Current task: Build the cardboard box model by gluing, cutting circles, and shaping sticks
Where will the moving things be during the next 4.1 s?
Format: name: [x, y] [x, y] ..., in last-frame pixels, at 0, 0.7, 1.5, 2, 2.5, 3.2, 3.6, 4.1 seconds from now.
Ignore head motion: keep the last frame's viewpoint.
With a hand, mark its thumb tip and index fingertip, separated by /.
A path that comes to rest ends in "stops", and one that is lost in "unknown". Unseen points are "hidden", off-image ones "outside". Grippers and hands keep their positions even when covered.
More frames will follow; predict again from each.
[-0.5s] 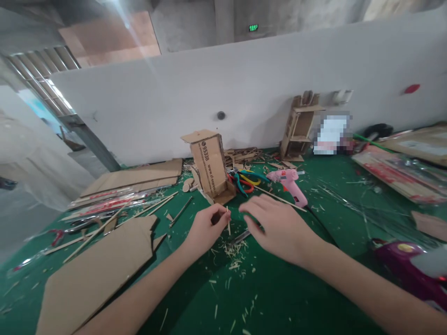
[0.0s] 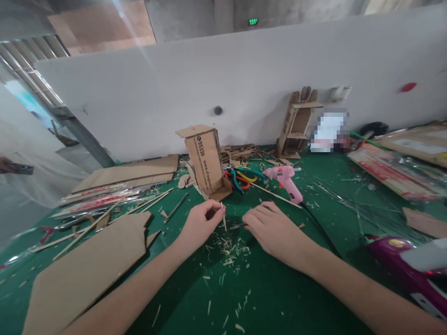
right hand: [248, 227]/[248, 230] [253, 223]/[247, 223] [245, 224]/[242, 225] [250, 233]/[242, 231] [253, 228]/[243, 226] [252, 225]/[245, 226] [255, 235]/[245, 234] [253, 227]/[243, 226]

